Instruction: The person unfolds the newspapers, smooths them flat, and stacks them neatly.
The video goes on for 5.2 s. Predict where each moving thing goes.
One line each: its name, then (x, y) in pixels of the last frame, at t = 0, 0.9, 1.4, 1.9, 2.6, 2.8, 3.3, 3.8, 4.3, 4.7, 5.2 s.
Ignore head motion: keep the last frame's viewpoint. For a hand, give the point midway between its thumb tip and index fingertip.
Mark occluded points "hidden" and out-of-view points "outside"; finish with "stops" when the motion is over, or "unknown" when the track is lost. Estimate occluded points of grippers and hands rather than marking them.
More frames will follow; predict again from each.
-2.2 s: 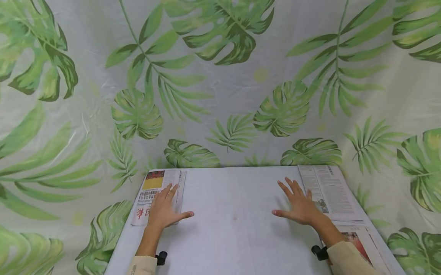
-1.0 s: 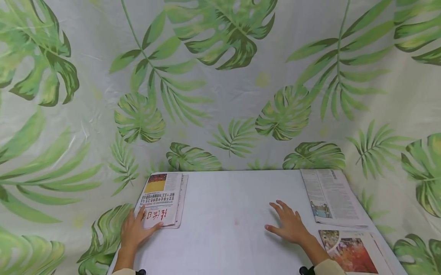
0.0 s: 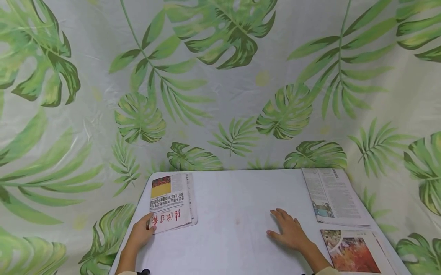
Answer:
newspaper with red masthead: (172, 201) (194, 205) (209, 208) (225, 212) (238, 218) stops
left hand: (158, 218) (180, 221) (194, 223) (209, 226) (221, 231) (222, 232) (222, 232) (224, 231) (254, 232) (265, 237) (265, 242)
right hand: (271, 219) (266, 217) (264, 220) (264, 221) (266, 225) (267, 230) (265, 232) (265, 234) (264, 236) stops

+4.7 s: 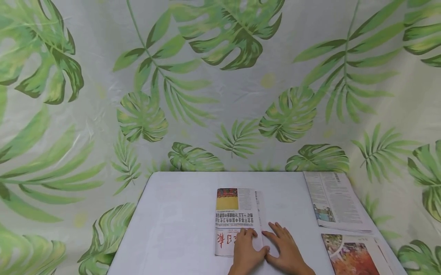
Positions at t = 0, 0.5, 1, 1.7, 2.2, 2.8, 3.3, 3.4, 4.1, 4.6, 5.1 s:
left hand: (266, 240) (265, 245) (263, 245) (261, 242) (255, 235) (238, 226) (226, 222) (224, 222) (210, 222) (202, 226) (198, 232)
right hand: (264, 240) (265, 242) (265, 242) (264, 239) (261, 238) (262, 237) (265, 237) (266, 236) (274, 234) (281, 236) (283, 235)

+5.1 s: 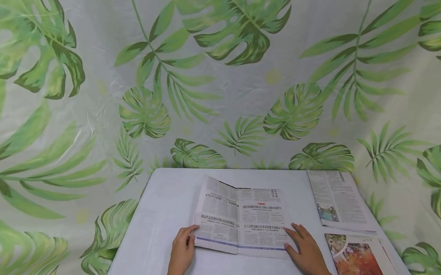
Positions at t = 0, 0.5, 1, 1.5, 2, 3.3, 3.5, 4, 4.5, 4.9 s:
left hand: (200, 229) (196, 235) (197, 237) (198, 242) (197, 242) (200, 237) (201, 234) (201, 226) (200, 221) (200, 220)
right hand: (286, 234) (286, 236) (287, 236) (287, 236) (287, 236) (287, 237) (287, 236) (296, 232) (296, 229) (289, 223)

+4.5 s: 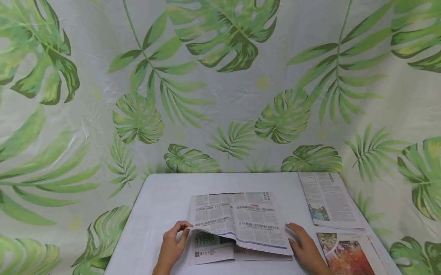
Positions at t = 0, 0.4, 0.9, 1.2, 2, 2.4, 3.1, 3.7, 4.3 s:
newspaper with red masthead: (236, 225) (237, 226) (237, 228) (238, 232) (238, 240) (238, 240) (238, 239) (236, 234) (236, 229)
left hand: (194, 225) (194, 224) (191, 222) (189, 222) (188, 221) (187, 220) (195, 220) (195, 211) (195, 208)
right hand: (289, 230) (282, 223) (287, 225) (289, 224) (293, 223) (295, 224) (294, 218) (290, 221) (286, 218)

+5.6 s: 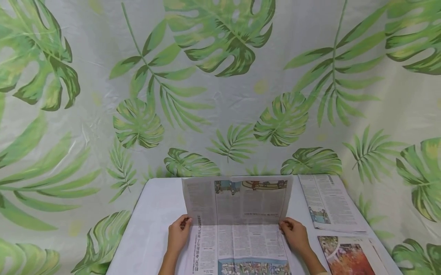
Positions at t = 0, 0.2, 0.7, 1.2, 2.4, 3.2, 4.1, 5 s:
left hand: (196, 216) (195, 216) (195, 217) (196, 217) (196, 218) (226, 232) (265, 243) (282, 256)
right hand: (283, 220) (282, 221) (283, 220) (283, 220) (282, 222) (283, 225) (288, 243) (283, 253)

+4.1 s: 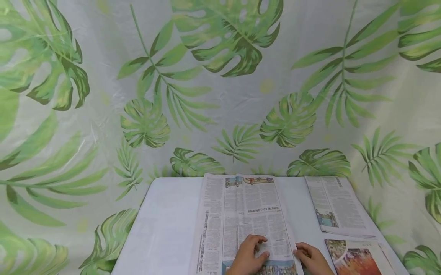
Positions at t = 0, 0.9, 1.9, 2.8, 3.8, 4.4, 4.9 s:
left hand: (270, 245) (288, 259) (287, 255) (273, 252) (262, 242) (253, 238) (238, 234)
right hand: (293, 246) (288, 255) (284, 256) (288, 251) (289, 253) (292, 252) (296, 253)

